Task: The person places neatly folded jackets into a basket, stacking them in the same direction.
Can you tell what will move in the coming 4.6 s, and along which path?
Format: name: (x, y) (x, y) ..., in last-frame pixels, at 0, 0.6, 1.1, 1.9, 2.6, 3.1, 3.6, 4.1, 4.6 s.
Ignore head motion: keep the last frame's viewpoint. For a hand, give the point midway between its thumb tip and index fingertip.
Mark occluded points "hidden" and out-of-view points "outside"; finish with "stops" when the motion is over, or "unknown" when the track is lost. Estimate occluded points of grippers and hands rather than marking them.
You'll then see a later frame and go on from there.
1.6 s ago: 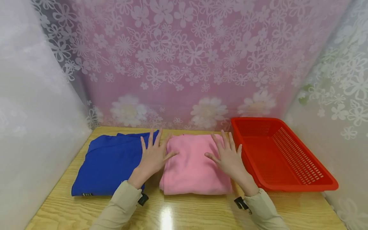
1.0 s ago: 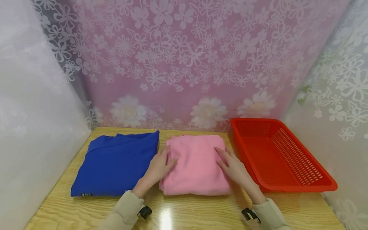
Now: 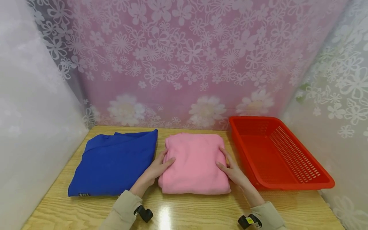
folded pink jacket: (194, 163) (194, 163) (192, 158) (223, 146) (283, 144) (282, 150) (279, 155) (276, 156) (275, 156)
left hand: (175, 153) (178, 152) (174, 147) (198, 135) (255, 137) (263, 143) (257, 146) (260, 153) (263, 153)
right hand: (221, 155) (222, 155) (223, 149) (254, 135) (313, 129) (308, 135) unknown

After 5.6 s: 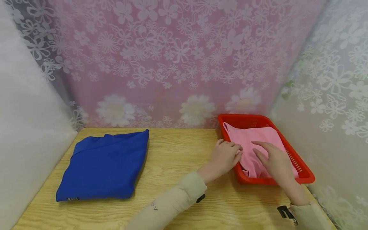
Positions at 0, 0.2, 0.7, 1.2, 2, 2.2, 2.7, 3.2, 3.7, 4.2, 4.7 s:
folded blue jacket: (104, 166) (104, 166) (104, 166) (104, 166) (104, 166) (103, 166) (104, 166) (118, 164) (132, 163) (144, 162) (156, 162)
left hand: (244, 151) (232, 147) (190, 143) (142, 141) (84, 156) (84, 158) (87, 159) (100, 159) (114, 157) (126, 156) (139, 156)
right hand: (255, 147) (241, 145) (200, 143) (170, 148) (141, 159) (138, 161) (139, 161) (151, 160) (163, 160) (174, 160) (187, 160)

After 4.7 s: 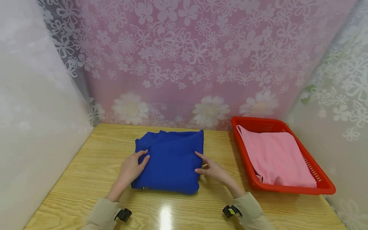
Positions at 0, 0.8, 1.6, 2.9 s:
folded blue jacket: (169, 161) (177, 162) (178, 162) (206, 150)
left hand: (153, 154) (155, 155) (160, 152) (183, 135)
right hand: (199, 161) (210, 159) (209, 156) (244, 138)

